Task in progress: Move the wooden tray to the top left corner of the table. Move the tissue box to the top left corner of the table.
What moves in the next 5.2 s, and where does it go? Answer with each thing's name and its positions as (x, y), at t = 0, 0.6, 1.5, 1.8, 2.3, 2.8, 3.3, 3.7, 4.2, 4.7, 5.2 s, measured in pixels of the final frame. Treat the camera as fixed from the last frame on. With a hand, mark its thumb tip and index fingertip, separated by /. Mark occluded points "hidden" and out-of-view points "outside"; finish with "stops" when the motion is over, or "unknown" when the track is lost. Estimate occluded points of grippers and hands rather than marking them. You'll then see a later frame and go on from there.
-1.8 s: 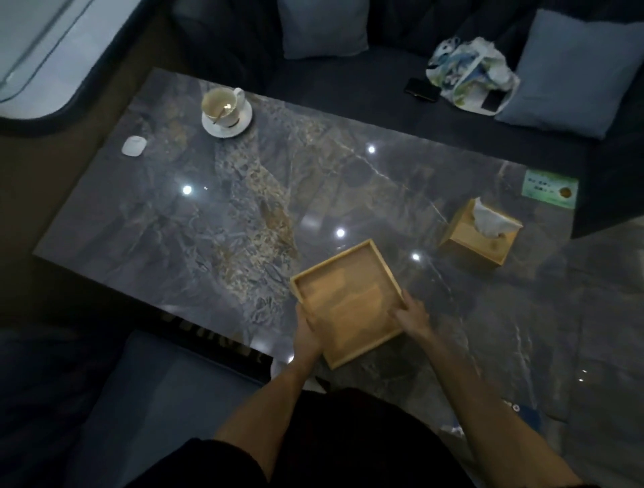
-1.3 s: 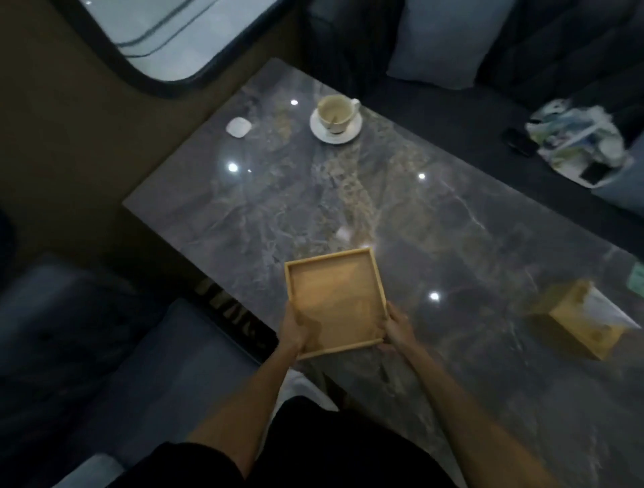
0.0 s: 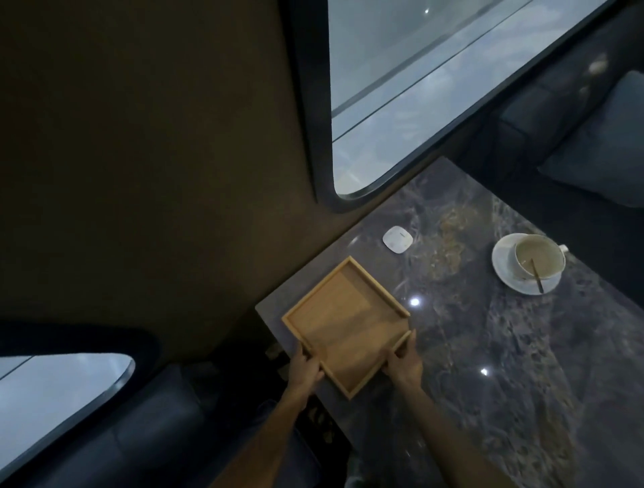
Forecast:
square wooden tray: (348, 326) (357, 282) (354, 274) stops
wooden tissue box: outside outside outside outside outside outside outside outside outside outside (367, 436)
left hand: (322, 352)/(312, 336) (333, 302)/(321, 290) (351, 300)/(329, 279) (468, 355)/(461, 348) outside outside outside outside outside outside/(417, 474) (349, 451)/(342, 424)
right hand: (384, 348)/(413, 331) (392, 298)/(412, 286) (404, 319)/(412, 311) (505, 390)/(505, 373) outside outside outside outside outside outside (400, 453)/(395, 432)

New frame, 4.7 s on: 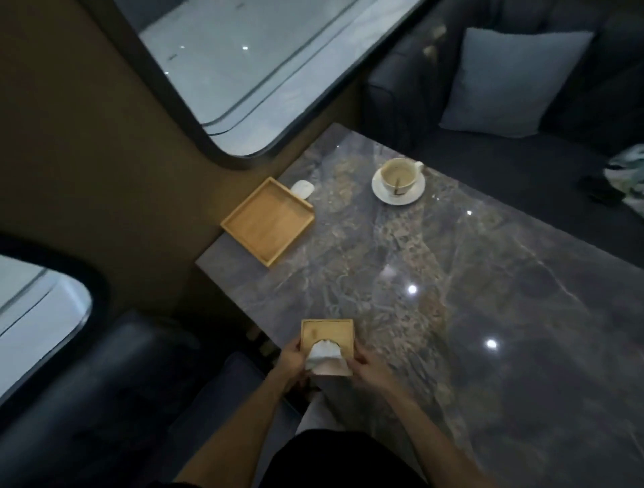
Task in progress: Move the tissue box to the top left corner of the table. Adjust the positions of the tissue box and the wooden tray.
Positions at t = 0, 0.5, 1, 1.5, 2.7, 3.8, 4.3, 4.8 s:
wooden tissue box: (327, 346) (274, 323) (210, 271) (211, 248) stops
left hand: (310, 347)/(312, 341) (258, 333)/(257, 320) (197, 283)/(195, 273) (202, 258)/(198, 251) (197, 259)/(187, 249) (183, 242)/(183, 237) (182, 263)/(181, 251) (194, 246)/(189, 235)
right hand: (344, 355)/(346, 344) (289, 321)/(293, 314) (221, 262)/(223, 259) (226, 239)/(232, 237) (259, 252)/(272, 239) (201, 218)/(208, 214) (229, 223)/(232, 227) (246, 228)/(261, 218)

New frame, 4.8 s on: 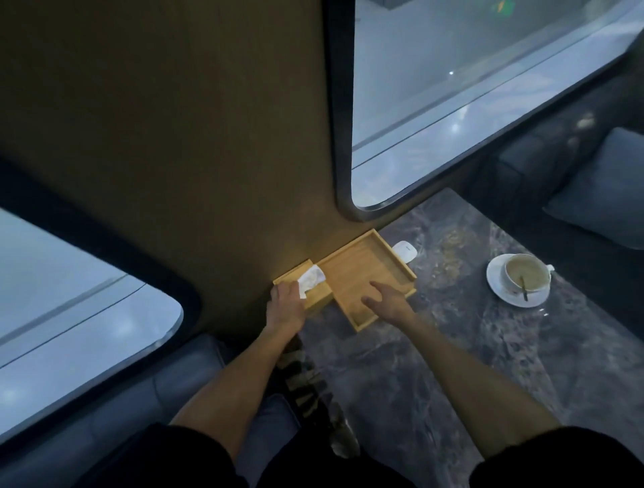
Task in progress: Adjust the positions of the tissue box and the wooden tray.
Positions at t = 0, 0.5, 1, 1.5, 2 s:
left hand: (303, 301)/(297, 284) (317, 349)/(304, 318) (308, 356)/(303, 345) (303, 345)/(308, 346) (305, 322)/(310, 310)
right hand: (362, 297)/(373, 284) (392, 343)/(400, 310) (370, 349)/(376, 316) (387, 341)/(387, 333) (405, 308)/(384, 308)

